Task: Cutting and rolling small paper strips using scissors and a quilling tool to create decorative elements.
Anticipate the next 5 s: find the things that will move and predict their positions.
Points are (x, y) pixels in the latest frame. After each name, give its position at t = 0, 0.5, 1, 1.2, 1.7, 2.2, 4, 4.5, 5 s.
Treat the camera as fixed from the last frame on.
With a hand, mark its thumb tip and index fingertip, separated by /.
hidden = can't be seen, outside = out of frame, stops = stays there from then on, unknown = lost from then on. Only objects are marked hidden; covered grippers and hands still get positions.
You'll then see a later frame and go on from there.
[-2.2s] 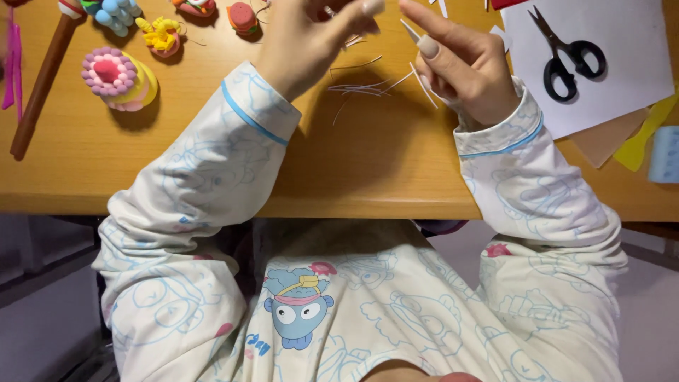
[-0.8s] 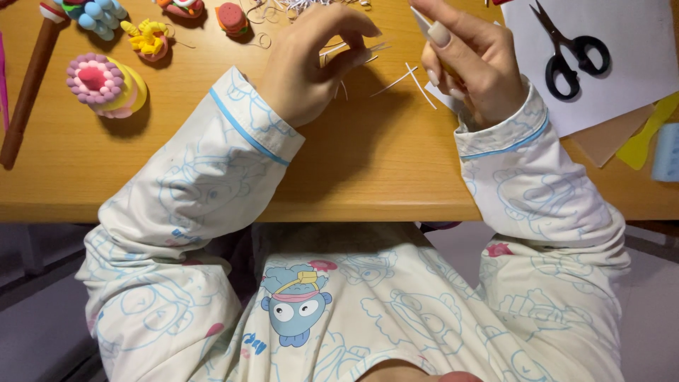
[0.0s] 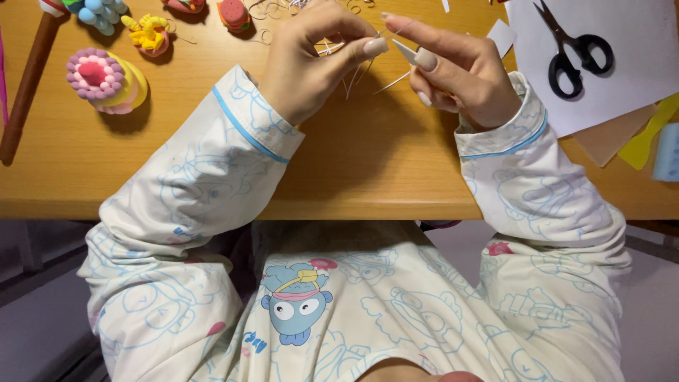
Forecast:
yellow-handled quilling tool with white tip: (422, 63) (446, 45) (439, 48) (442, 46) (433, 49) (430, 51) (448, 47) (449, 47) (432, 40)
thin white paper strip: (378, 38) (397, 26) (393, 32) (394, 30) (391, 34) (391, 23) hidden hidden hidden
left hand: (382, 41)/(373, 48) (361, 34)/(374, 17) (378, 36)/(369, 41) (375, 32)/(366, 34) (379, 36)/(368, 42) (379, 31)/(365, 39) unknown
right hand: (421, 56)/(392, 20) (450, 31)/(424, 4) (440, 37)/(412, 13) (444, 33)/(416, 9) (435, 40)/(408, 15) (430, 45)/(403, 10) (443, 10)/(432, 38) (443, 9)/(440, 54) (432, 30)/outside

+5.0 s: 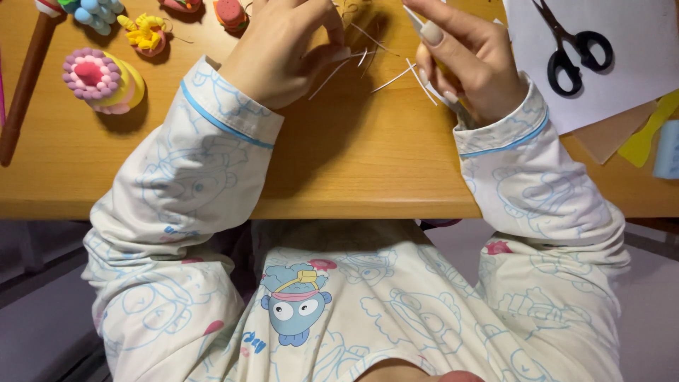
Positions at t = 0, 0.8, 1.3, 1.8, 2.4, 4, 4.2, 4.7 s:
yellow-handled quilling tool with white tip: (429, 38) (416, 52) (413, 58) (416, 56) (419, 52) (429, 32) (429, 32) (429, 48)
thin white paper strip: hidden (376, 26) (376, 36) (378, 29) (388, 33) hidden hidden hidden
left hand: (348, 47)/(334, 41) (368, 22)/(358, 26) (378, 42)/(370, 34) (358, 13)/(365, 31) (380, 40)/(375, 43) (352, 81)/(339, 24) (349, 55)/(342, 48) (361, 14)/(344, 24)
right hand: (428, 29)/outside (416, 46)/(390, 19) (413, 52)/(385, 25) (415, 47)/(388, 21) (416, 41)/(398, 10) (425, 24)/outside (426, 24)/outside (427, 43)/(401, 4)

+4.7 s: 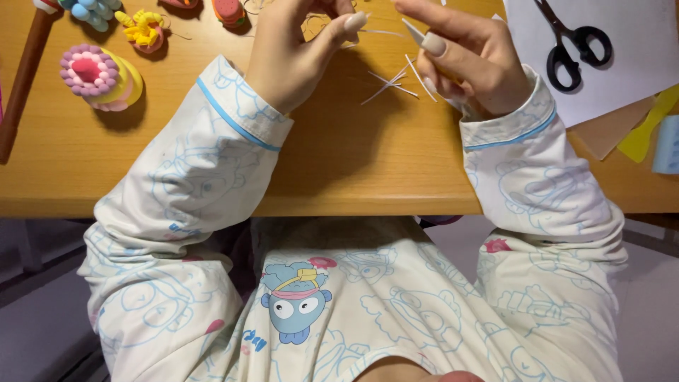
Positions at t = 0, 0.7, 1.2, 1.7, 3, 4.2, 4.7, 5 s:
yellow-handled quilling tool with white tip: (430, 47) (436, 35) (425, 56) (433, 45) (408, 54) (445, 19) (445, 32) (416, 54)
thin white paper strip: (380, 33) (389, 15) (384, 38) (391, 35) (384, 27) hidden hidden hidden
left hand: (362, 12)/(345, 23) (368, 16)/(354, 25) (388, 47)/(381, 40) (380, 39)/(364, 47) (378, 29)/(369, 35) (360, 74)/(362, 78) (362, 21)/(348, 28) (365, 24)/(352, 32)
right hand: (428, 42)/(402, 2) (433, 22)/(416, 28) (425, 51)/(399, 27) (433, 40)/(406, 11) (405, 49)/(382, 17) (443, 13)/outside (445, 25)/outside (415, 48)/(391, 15)

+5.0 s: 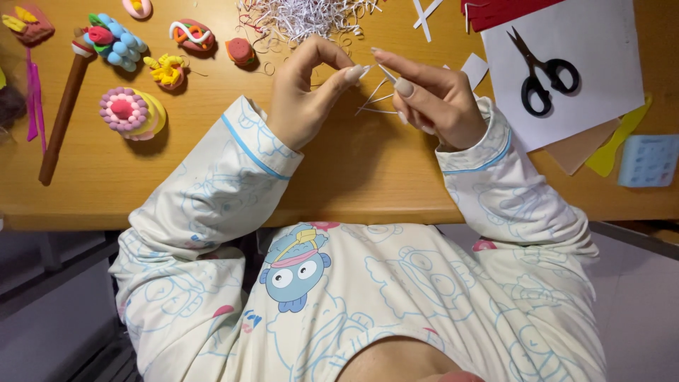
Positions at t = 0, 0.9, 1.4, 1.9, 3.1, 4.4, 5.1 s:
yellow-handled quilling tool with white tip: (402, 88) (417, 87) (413, 88) (417, 85) (437, 55) (412, 72) (424, 54)
thin white paper strip: (365, 70) (373, 84) (367, 83) (378, 76) (362, 92) (385, 65) hidden
left hand: (358, 67)/(347, 71) (350, 64)/(365, 50) (346, 57)/(360, 27) (373, 84)/(365, 77) (369, 77)/(360, 84) (375, 87)/(365, 89) (322, 54)/(327, 48)
right hand: (401, 84)/(381, 54) (418, 85)/(392, 63) (412, 85)/(389, 62) (416, 83)/(393, 58) (432, 51)/(425, 16) (407, 71)/(397, 38) (421, 52)/(412, 19)

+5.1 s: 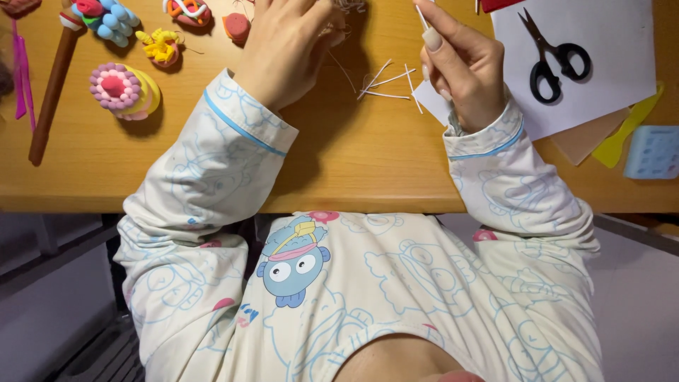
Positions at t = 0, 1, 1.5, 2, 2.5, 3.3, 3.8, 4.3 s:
yellow-handled quilling tool with white tip: (431, 38) (428, 39) (426, 39) (407, 72) (415, 57) (416, 64) (421, 62) (441, 34)
thin white paper strip: (343, 70) (343, 70) (345, 71) (378, 16) (385, 43) (384, 54) (385, 43) (389, 62)
right hand: (428, 36)/(419, 0) (426, 36)/(417, 3) (425, 38)/(415, 5) (406, 68)/(386, 26) (415, 54)/(396, 20) (416, 61)/(393, 34) (418, 60)/(399, 17) (434, 31)/outside

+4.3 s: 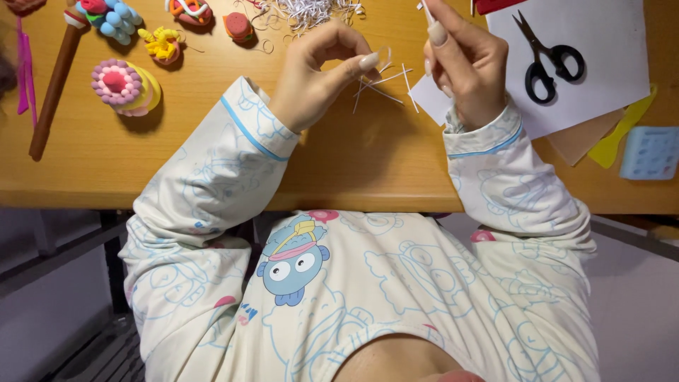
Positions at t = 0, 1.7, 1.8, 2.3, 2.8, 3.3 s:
yellow-handled quilling tool with white tip: (436, 35) (420, 44) (418, 44) (413, 46) (393, 79) (400, 75)
thin white paper strip: hidden (298, 52) (298, 52) (327, 53) (362, 54) (403, 61)
right hand: (430, 32)/outside (417, 41)/(408, 8) (416, 41)/(405, 10) (411, 44)/(398, 14) (392, 77)/(370, 50) (400, 73)/(380, 46)

